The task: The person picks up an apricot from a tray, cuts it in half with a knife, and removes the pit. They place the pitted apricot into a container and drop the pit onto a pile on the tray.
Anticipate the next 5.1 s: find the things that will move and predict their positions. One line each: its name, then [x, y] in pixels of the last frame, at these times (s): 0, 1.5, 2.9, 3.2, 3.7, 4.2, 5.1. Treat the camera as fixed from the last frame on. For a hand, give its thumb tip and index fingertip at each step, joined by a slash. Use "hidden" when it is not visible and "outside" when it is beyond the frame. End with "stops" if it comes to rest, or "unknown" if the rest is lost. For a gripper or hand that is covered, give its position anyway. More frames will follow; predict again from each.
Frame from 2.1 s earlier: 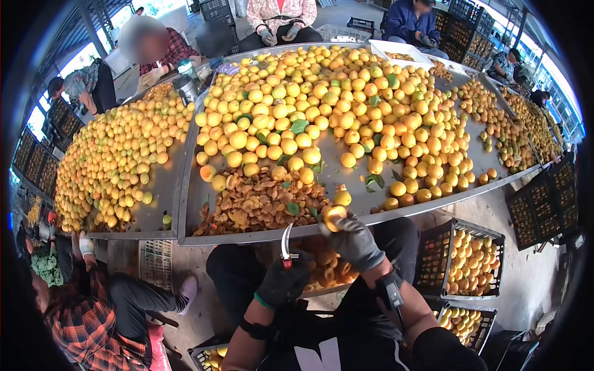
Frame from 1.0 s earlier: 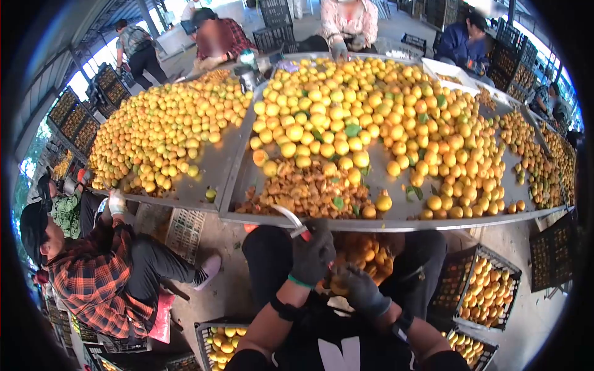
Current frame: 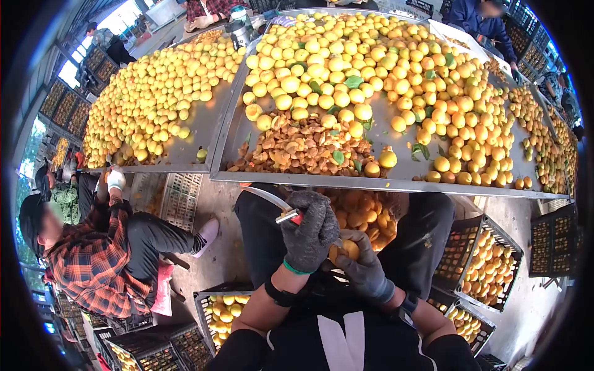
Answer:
curved knife with red handle: [291, 215] [279, 186] [300, 209] [313, 209] [345, 244] [348, 254] [346, 260]
yellow apricot: [345, 251] [367, 216] hidden hidden hidden hidden hidden
yellow apricot: hidden hidden [441, 114] [419, 144] [370, 236] [370, 245] [367, 253]
left hand: [320, 205]/[318, 201] [301, 177]/[302, 191] [317, 212]/[316, 215] [330, 215]/[328, 220] [351, 256]/[351, 243] [356, 269]/[355, 257] [343, 265]/[347, 247]
right hand: [339, 258]/[339, 238] [363, 212]/[361, 200] [437, 120]/[445, 110] [428, 152]/[420, 133] [360, 240]/[362, 233] [357, 263]/[358, 246] [357, 272]/[357, 244]

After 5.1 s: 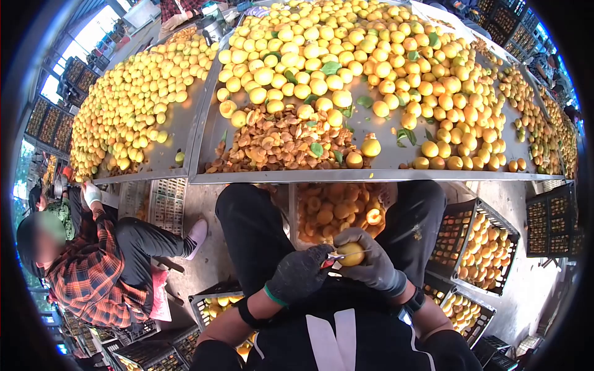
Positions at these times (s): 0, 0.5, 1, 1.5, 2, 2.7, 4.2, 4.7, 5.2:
curved knife with red handle: [329, 260] [331, 258] [327, 247] [324, 253] [328, 256] [328, 250] [326, 236] [332, 238] [332, 240]
yellow apricot: [350, 253] [347, 255] [350, 244] [370, 230] [364, 244] [355, 237] [346, 224] [348, 227] [350, 221]
left hand: [327, 266]/[330, 247] [337, 268]/[337, 247] [337, 258]/[332, 235] [335, 264]/[332, 238] [323, 262]/[327, 243] [327, 255]/[326, 237] [320, 240]/[324, 218] [327, 244]/[340, 209] [334, 241]/[342, 203]
right hand: [341, 273]/[339, 244] [339, 267]/[340, 241] [342, 261]/[346, 233] [370, 251]/[368, 213] [352, 269]/[362, 232] [344, 256]/[345, 216] [345, 231]/[338, 209] [336, 242]/[338, 216] [349, 229]/[345, 206]

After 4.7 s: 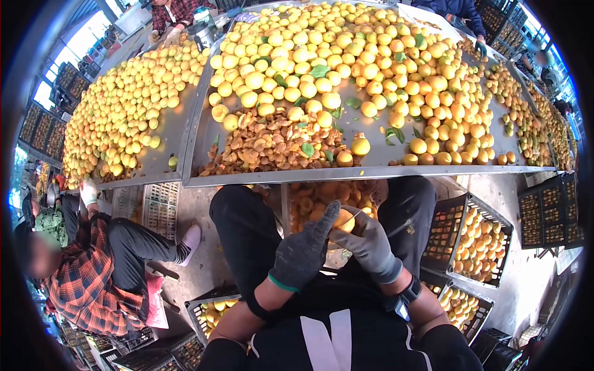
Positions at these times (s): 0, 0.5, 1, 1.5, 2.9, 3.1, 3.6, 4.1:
curved knife with red handle: [327, 233] [326, 235] [325, 240] [329, 235] [299, 203] [298, 208] [280, 195] [260, 193]
yellow apricot: [342, 221] [343, 216] [343, 222] [348, 222] [347, 184] [349, 166] [317, 249] [318, 242]
left hand: [322, 239]/[333, 203] [328, 236]/[334, 198] [319, 237]/[328, 203] [331, 241]/[339, 205] [316, 211]/[313, 185] [317, 216]/[315, 187] [301, 200]/[302, 177] [278, 185]/[276, 177]
right hand: [330, 235]/[331, 211] [342, 223]/[337, 202] [338, 227]/[334, 210] [334, 235]/[339, 206] [348, 185]/[342, 174] [361, 147]/[339, 158] [320, 222]/[301, 233] [308, 246]/[309, 233]

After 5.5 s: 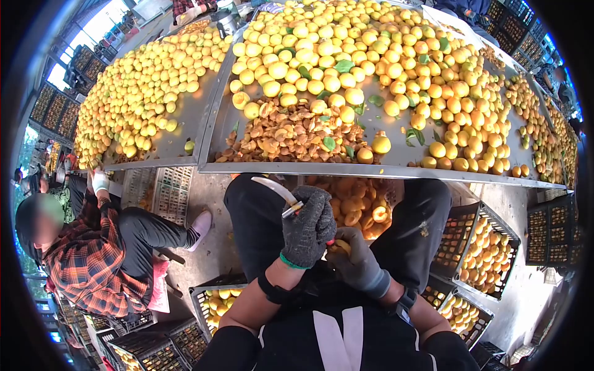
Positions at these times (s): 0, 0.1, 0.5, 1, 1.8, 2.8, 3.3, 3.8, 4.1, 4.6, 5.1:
curved knife with red handle: [295, 207] [295, 204] [304, 196] [270, 188] [285, 199] [321, 204] [345, 243] [337, 243] [339, 242] [339, 230] [341, 223]
yellow apricot: [340, 248] [341, 249] [340, 255] [355, 172] hidden hidden hidden hidden hidden hidden hidden
yellow apricot: hidden hidden hidden hidden hidden [394, 180] [369, 229] [373, 232] [373, 235] [364, 225] [362, 224]
left hand: [317, 196]/[319, 197] [320, 194]/[322, 195] [326, 190]/[329, 191] [279, 176]/[285, 187] [300, 196]/[301, 207] [332, 205]/[330, 206] [348, 254]/[350, 240] [337, 250]/[336, 233] [336, 250]/[336, 234] [331, 235]/[335, 220] [334, 237]/[335, 217]
right hand: [327, 256]/[335, 234] [329, 260]/[335, 236] [330, 262]/[334, 247] [355, 162]/[349, 151] [375, 198]/[367, 188] [400, 195]/[387, 163] [363, 233]/[366, 221] [360, 254]/[365, 226] [355, 252]/[366, 230] [351, 244]/[356, 211] [367, 225]/[360, 206]

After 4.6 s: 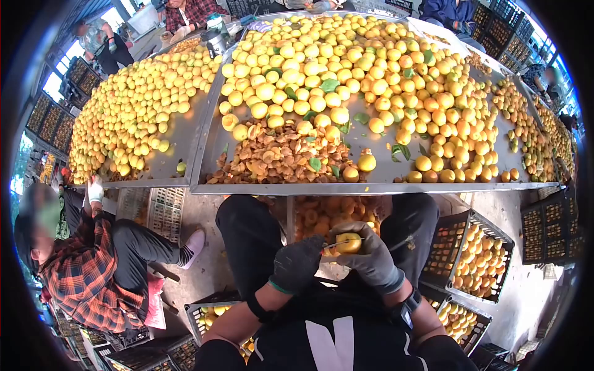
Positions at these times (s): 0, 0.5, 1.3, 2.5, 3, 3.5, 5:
curved knife with red handle: [326, 248] [328, 241] [323, 239] [324, 237] [320, 234] [311, 236] [290, 230]
yellow apricot: [348, 243] [346, 242] [345, 228] [338, 233] [340, 233] [332, 237] [321, 234]
left hand: [319, 253]/[322, 238] [321, 255]/[322, 236] [316, 247]/[316, 230] [319, 245]/[333, 217] [330, 240]/[331, 212] [334, 249]/[328, 212] [312, 230]/[302, 212]
right hand: [336, 261]/[340, 230] [351, 243]/[344, 225] [347, 229]/[342, 214] [336, 239]/[336, 219] [345, 234]/[340, 213] [332, 247]/[330, 226] [322, 243]/[320, 218]

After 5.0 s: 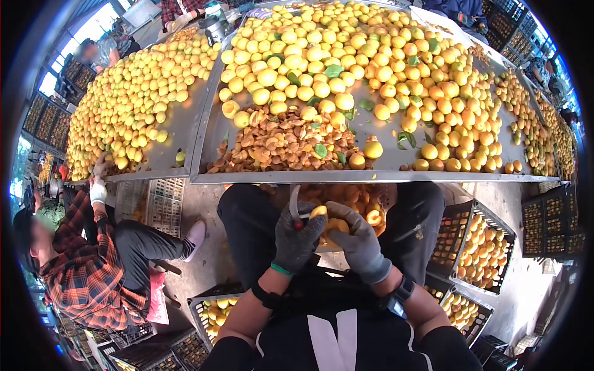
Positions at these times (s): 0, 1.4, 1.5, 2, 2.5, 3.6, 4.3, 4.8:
curved knife with red handle: [297, 220] [295, 210] [298, 207] [295, 211] [283, 213] [301, 219] [291, 223] [290, 226]
yellow apricot: [329, 224] [327, 271] [326, 268] [330, 265] [330, 261] [337, 265] [334, 271] [329, 272]
left hand: [320, 220]/[310, 201] [307, 214]/[311, 204] [307, 217]/[314, 201] [308, 214]/[313, 201] [296, 196]/[293, 192] [329, 220]/[326, 211] [310, 229]/[308, 217] [311, 236]/[310, 224]
right hand: [331, 233]/[328, 207] [322, 268]/[309, 264] [318, 271]/[312, 264] [322, 260]/[317, 256] [327, 254]/[318, 252] [323, 272]/[323, 260] [334, 270]/[321, 263] [323, 271]/[315, 258]

